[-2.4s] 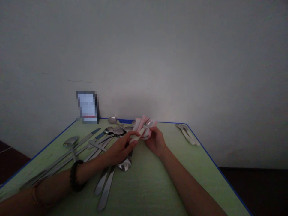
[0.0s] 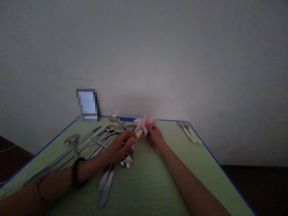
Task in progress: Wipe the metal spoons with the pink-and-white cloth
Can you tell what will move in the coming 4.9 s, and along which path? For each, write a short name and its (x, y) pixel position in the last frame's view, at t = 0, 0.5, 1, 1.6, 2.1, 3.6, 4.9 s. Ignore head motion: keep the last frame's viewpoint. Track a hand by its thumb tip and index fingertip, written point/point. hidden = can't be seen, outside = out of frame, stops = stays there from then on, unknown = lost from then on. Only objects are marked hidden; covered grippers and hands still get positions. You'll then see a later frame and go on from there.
left hand: (135, 138)/(135, 139) (135, 140)/(133, 139) (136, 140)/(135, 136) (134, 137)/(132, 139) (133, 138)/(132, 140) (135, 140)/(138, 139) (137, 139)/(142, 138)
right hand: (146, 123)/(145, 123) (145, 123)/(143, 123) (143, 125)/(142, 126) (142, 127)/(143, 126) (146, 123)/(145, 124) (149, 120)/(147, 121) (147, 122)/(144, 124)

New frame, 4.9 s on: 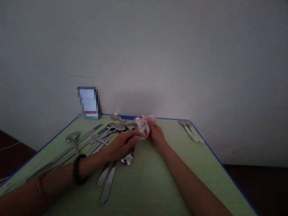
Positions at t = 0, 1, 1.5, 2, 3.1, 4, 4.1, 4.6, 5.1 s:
left hand: (138, 137)/(143, 137) (137, 137)/(143, 137) (138, 139)/(142, 139) (138, 139)/(141, 140) (138, 140)/(141, 140) (135, 139)/(137, 142) stops

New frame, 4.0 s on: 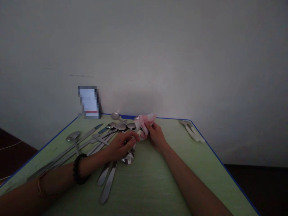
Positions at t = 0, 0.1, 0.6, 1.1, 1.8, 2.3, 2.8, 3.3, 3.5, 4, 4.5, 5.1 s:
white-handled fork: (139, 133) (139, 133) (139, 133) (139, 133) (139, 133) (139, 134) (135, 124) (132, 120) (132, 113) (139, 115) (137, 127) (138, 132)
left hand: (135, 139)/(137, 142) (135, 139)/(137, 142) (135, 139)/(137, 142) (136, 140)/(137, 142) (136, 139)/(138, 142) (135, 139)/(137, 142) (129, 134)/(133, 135) (134, 129)/(127, 111) (138, 124)/(135, 111) (142, 116)/(137, 124) (144, 115)/(143, 117) (137, 118)/(136, 120)
right hand: (146, 122)/(144, 123) (145, 122)/(143, 123) (145, 122)/(143, 124) (145, 122)/(143, 123) (145, 122)/(143, 124) (148, 119)/(145, 122) (151, 117)/(148, 118) (149, 116)/(147, 118) (149, 117)/(147, 119) (153, 118)/(150, 122) (153, 117)/(147, 117) (148, 121)/(143, 121)

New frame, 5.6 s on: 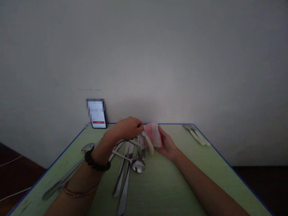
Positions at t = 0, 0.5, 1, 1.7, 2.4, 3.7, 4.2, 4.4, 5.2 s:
white-handled fork: (148, 139) (148, 139) (150, 138) (152, 139) (155, 119) hidden (156, 124) (156, 124) (153, 120)
pink-and-white cloth: (153, 135) (149, 138) (152, 136) (153, 140) (162, 134) (161, 127) (167, 128) (168, 127) (162, 124)
left hand: (144, 127)/(138, 133) (143, 126)/(140, 132) (147, 124)/(144, 130) (150, 129)/(148, 132) (153, 114)/(146, 126) (153, 119)/(140, 130) (150, 119)/(142, 131) (150, 116)/(141, 129) (151, 112)/(143, 127)
right hand: (156, 126)/(149, 129) (154, 128)/(151, 127) (156, 129)/(152, 127) (152, 132)/(147, 133) (156, 123)/(163, 134) (153, 131)/(156, 134) (162, 136)/(160, 132) (163, 134)/(159, 130) (155, 129)/(154, 130)

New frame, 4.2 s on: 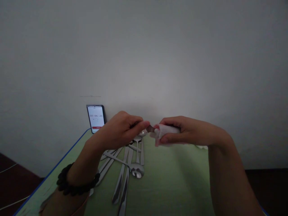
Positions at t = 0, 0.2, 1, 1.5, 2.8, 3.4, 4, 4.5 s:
white-handled fork: (154, 130) (155, 129) (151, 126) (149, 125) (144, 121) (145, 118) (149, 122) (147, 120)
pink-and-white cloth: (164, 133) (165, 132) (160, 129) (160, 127) (158, 121) (158, 120) (162, 123) (158, 123)
left hand: (149, 125)/(141, 136) (148, 122)/(140, 134) (150, 118)/(142, 132) (146, 117)/(135, 131) (136, 111)/(130, 127) (138, 106)/(137, 119) (144, 113)/(142, 128) (143, 109)/(137, 125)
right hand: (159, 140)/(158, 137) (160, 139)/(158, 135) (153, 135)/(153, 135) (155, 135)/(152, 131) (152, 126)/(149, 122) (150, 124)/(154, 124) (153, 127)/(158, 129) (150, 126)/(154, 128)

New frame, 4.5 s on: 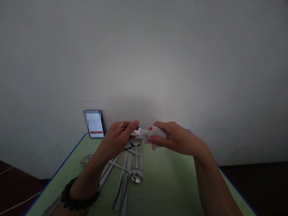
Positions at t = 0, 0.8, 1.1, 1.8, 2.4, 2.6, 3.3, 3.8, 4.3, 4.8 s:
white-handled fork: (145, 132) (143, 131) (145, 132) (147, 137) (132, 129) (143, 135) (178, 145) (182, 139) (184, 142) (184, 142)
pink-and-white cloth: (156, 134) (157, 135) (163, 137) (154, 151) (159, 147) (152, 152) (158, 154) (158, 155) (151, 155) (149, 154)
left hand: (141, 121)/(135, 137) (138, 120)/(137, 133) (139, 122)/(135, 136) (147, 137)/(143, 143) (127, 120)/(123, 130) (135, 124)/(132, 134) (154, 152)/(158, 147) (154, 157)/(160, 155) (130, 146)/(129, 146) (129, 150)/(129, 146)
right hand: (148, 139)/(152, 139) (150, 142)/(153, 139) (157, 143)/(155, 141) (147, 150)/(151, 154) (155, 153)/(155, 148) (155, 156)/(147, 141) (184, 152)/(180, 144) (186, 145)/(182, 139) (150, 161)/(149, 151) (144, 155)/(148, 149)

